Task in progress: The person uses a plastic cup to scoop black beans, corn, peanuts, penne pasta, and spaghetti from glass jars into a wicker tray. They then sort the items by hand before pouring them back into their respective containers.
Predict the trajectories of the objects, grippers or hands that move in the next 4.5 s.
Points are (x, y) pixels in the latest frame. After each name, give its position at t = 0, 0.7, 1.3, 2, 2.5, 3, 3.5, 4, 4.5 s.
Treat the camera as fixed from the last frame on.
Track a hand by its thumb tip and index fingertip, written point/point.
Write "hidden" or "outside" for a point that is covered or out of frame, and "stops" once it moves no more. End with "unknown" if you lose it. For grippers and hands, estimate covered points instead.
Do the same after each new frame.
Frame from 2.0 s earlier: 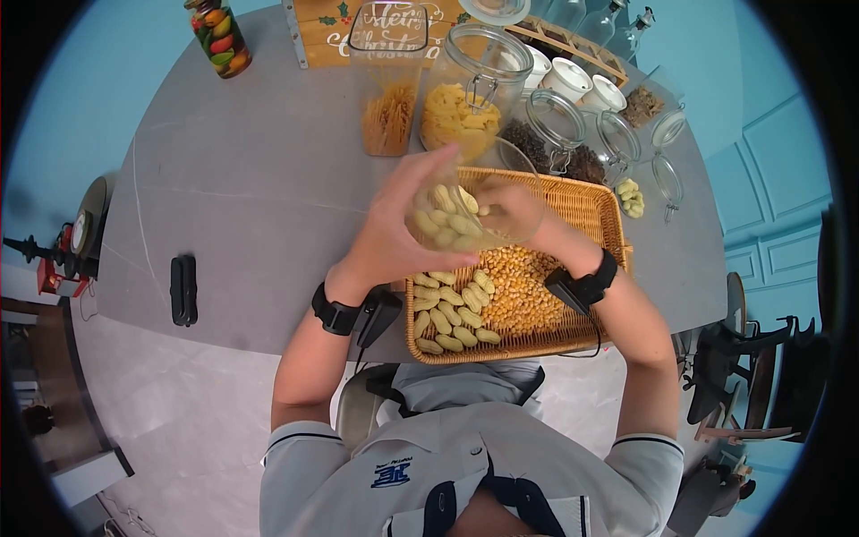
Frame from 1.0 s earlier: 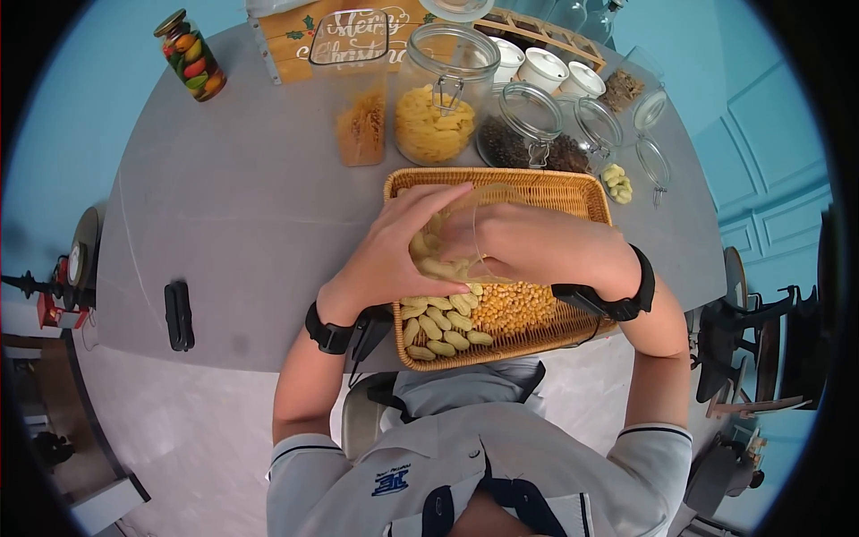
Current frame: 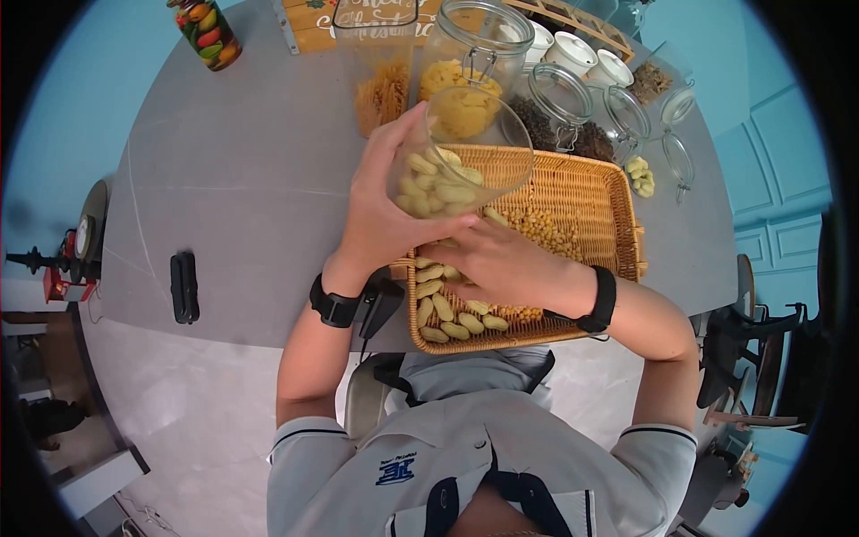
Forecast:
clear plastic cup: (459, 156) (460, 155) (476, 179) (482, 205) (481, 190) (471, 176) (469, 174) (468, 174) (480, 193)
bunch of peanuts in shells: (438, 184) (439, 183) (450, 196) (457, 215) (458, 203) (448, 195) (445, 195) (444, 196) (455, 203)
left hand: (471, 217)/(422, 108) (472, 219)/(420, 109) (477, 236)/(457, 129) (475, 255)/(484, 157) (477, 241)/(471, 141) (478, 233)/(452, 126) (475, 233)/(451, 125) (475, 233)/(450, 125) (477, 244)/(469, 141)
right hand: (455, 287)/(426, 252) (486, 212)/(476, 190) (564, 167)/(555, 147) (510, 249)/(490, 231) (565, 197)/(546, 179) (485, 265)/(471, 223) (479, 261)/(468, 242) (489, 247)/(473, 232) (548, 217)/(537, 188)

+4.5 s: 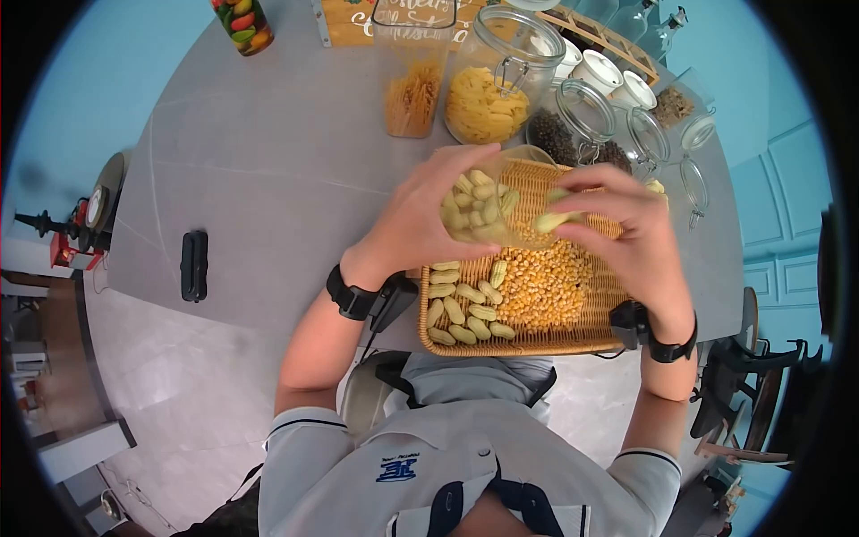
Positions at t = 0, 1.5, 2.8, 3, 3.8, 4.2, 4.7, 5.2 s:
clear plastic cup: (502, 199) (487, 172) (499, 189) (505, 206) (500, 200) (495, 180) stops
bunch of peanuts in shells: (476, 207) (463, 192) (475, 203) (484, 215) (483, 211) (475, 199) stops
left hand: (494, 249)/(496, 147) (487, 228)/(468, 124) (495, 244)/(489, 143) (497, 256)/(505, 156) (493, 250)/(498, 151) (495, 236)/(479, 134) stops
right hand: (566, 227)/(558, 198) (464, 312)/(445, 258) (588, 211)/(581, 182) (544, 217)/(532, 189) (562, 237)/(549, 216) (509, 307)/(478, 260) (481, 282)/(449, 259) (479, 282)/(458, 268)

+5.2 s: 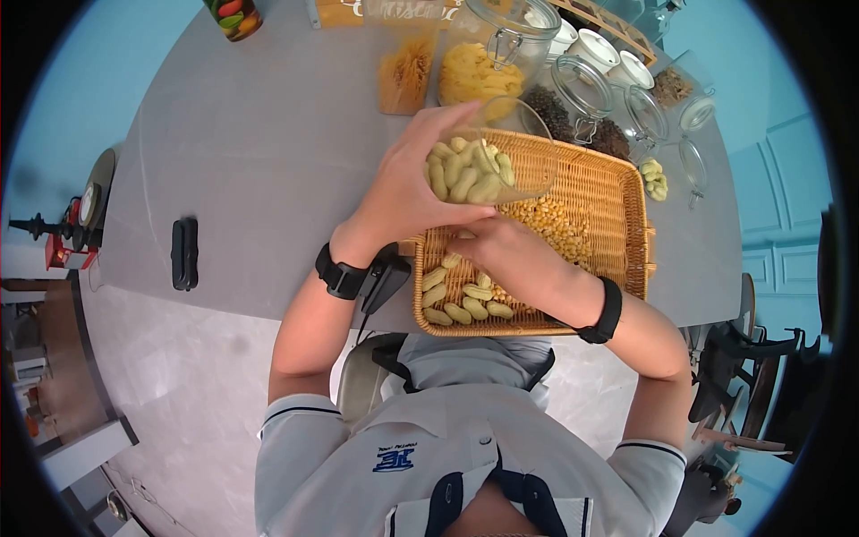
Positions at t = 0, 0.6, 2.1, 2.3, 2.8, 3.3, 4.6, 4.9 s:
clear plastic cup: (489, 153) (497, 164) (491, 159) (490, 159) (493, 161) (494, 159) (494, 169) (488, 155)
right hand: (475, 259)/(453, 245) (562, 181)/(552, 155) (457, 312)/(434, 299) (459, 308)/(437, 297) (455, 314)/(437, 308) (456, 314)/(436, 308) (531, 175)/(516, 146) (535, 267)/(525, 250)

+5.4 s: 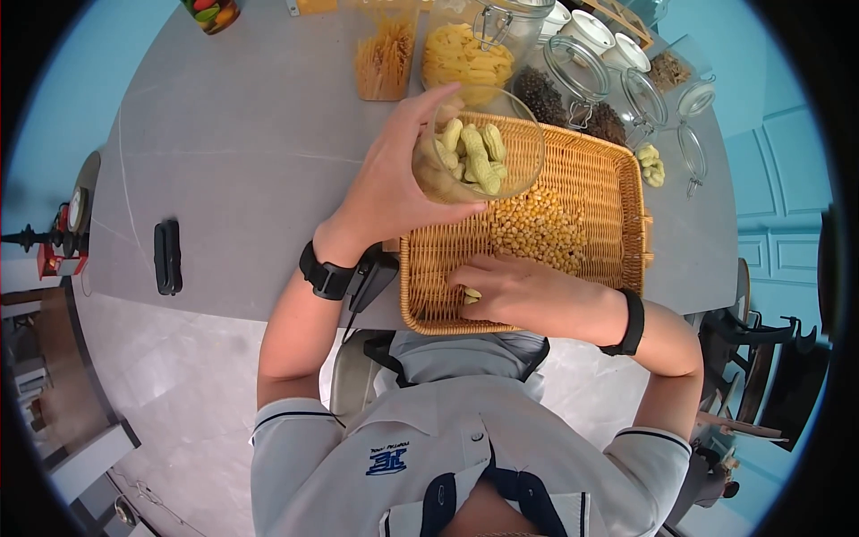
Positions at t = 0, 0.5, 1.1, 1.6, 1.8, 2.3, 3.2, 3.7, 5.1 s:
clear plastic cup: (476, 146) (478, 150) (491, 170) (489, 168) (503, 178) (716, 214) (729, 171) (721, 168) hidden
bunch of peanuts in shells: (464, 157) (465, 163) (457, 178) (468, 184) (473, 188) (683, 206) (725, 179) (717, 176) hidden
left hand: (477, 208)/(451, 83) (477, 212)/(459, 90) (484, 226)/(484, 111) (489, 250)/(464, 97) (497, 257)/(472, 94) (462, 170)/(455, 154) (460, 175)/(432, 202) (464, 179)/(430, 207) (461, 178)/(423, 217)
right hand: (494, 317)/(474, 310) (496, 314)/(479, 307) (513, 201)/(503, 171) (487, 269)/(578, 92) (488, 274)/(572, 102) (711, 229)/(751, 177) (720, 197)/(744, 154) (717, 199)/(741, 153) unknown

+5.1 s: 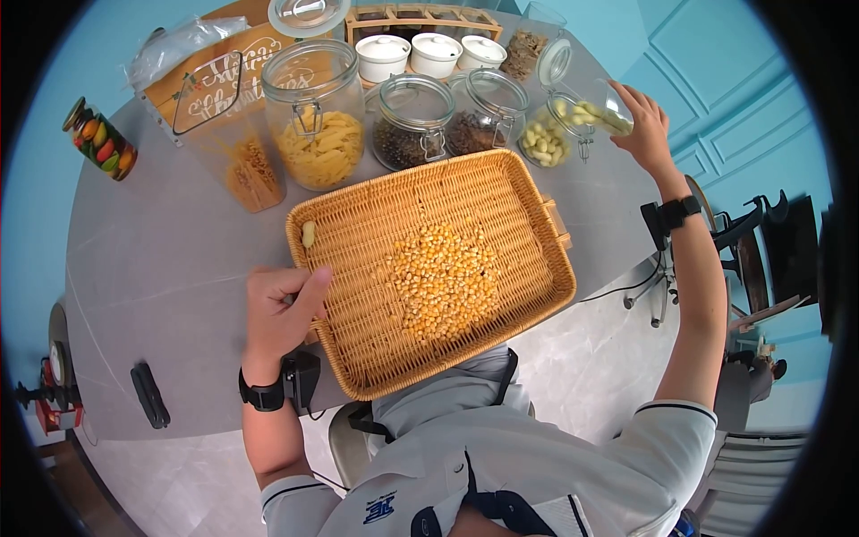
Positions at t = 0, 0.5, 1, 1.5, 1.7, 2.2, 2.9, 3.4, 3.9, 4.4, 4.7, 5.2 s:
clear plastic cup: hidden (593, 108) (595, 104) (624, 128) (568, 196) (349, 334) (240, 349) (240, 348) (259, 343) (318, 354) (573, 212) (599, 97)
single peanut in shell: (309, 234) (309, 234) (309, 234) (309, 234) (309, 234) (309, 234) (309, 234) (304, 233) (258, 369) (317, 391) hidden hidden
left hand: (327, 268)/(315, 309) (330, 266)/(311, 311) (330, 266)/(311, 310) (323, 277)/(323, 283) (367, 311)/(340, 234) (390, 360)/(281, 291) (283, 353)/(196, 342) (288, 356)/(201, 340) (296, 358)/(209, 337) (350, 366)/(231, 326) (395, 344)/(311, 284) (309, 352)/(282, 327)

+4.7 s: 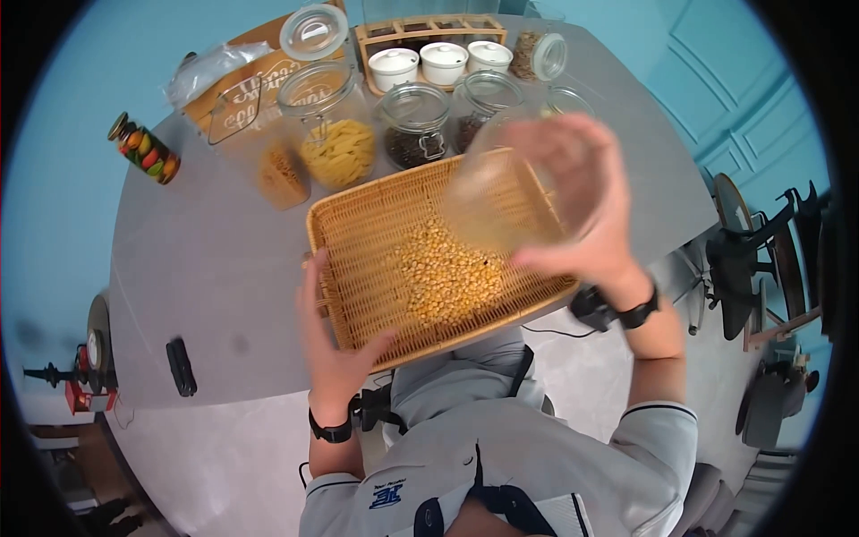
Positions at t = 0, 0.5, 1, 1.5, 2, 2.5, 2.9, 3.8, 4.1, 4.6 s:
clear plastic cup: (521, 188) (596, 87) (620, 81) (440, 265) (261, 338) (265, 312) (352, 200) (398, 181) (413, 175) (412, 175)
handful of corn kernels: hidden hidden hidden hidden hidden hidden (420, 263) (472, 205) (484, 208) (478, 218)
left hand: (384, 317)/(311, 261) (318, 327)/(297, 305) (333, 325)/(310, 304) (417, 348)/(343, 284) (305, 338)/(211, 335) (323, 328)/(223, 282) (378, 245)/(315, 165) (402, 231)/(374, 143) (418, 230)/(395, 137) (422, 233)/(406, 134)
right hand: (505, 261)/(547, 109) (619, 110)/(606, 62) (624, 100)/(592, 64) (459, 326)/(440, 184) (443, 274)/(417, 230) (417, 302)/(399, 274) (414, 277)/(415, 268) (464, 196)/(450, 192) (476, 196)/(462, 194) (466, 207)/(451, 210)

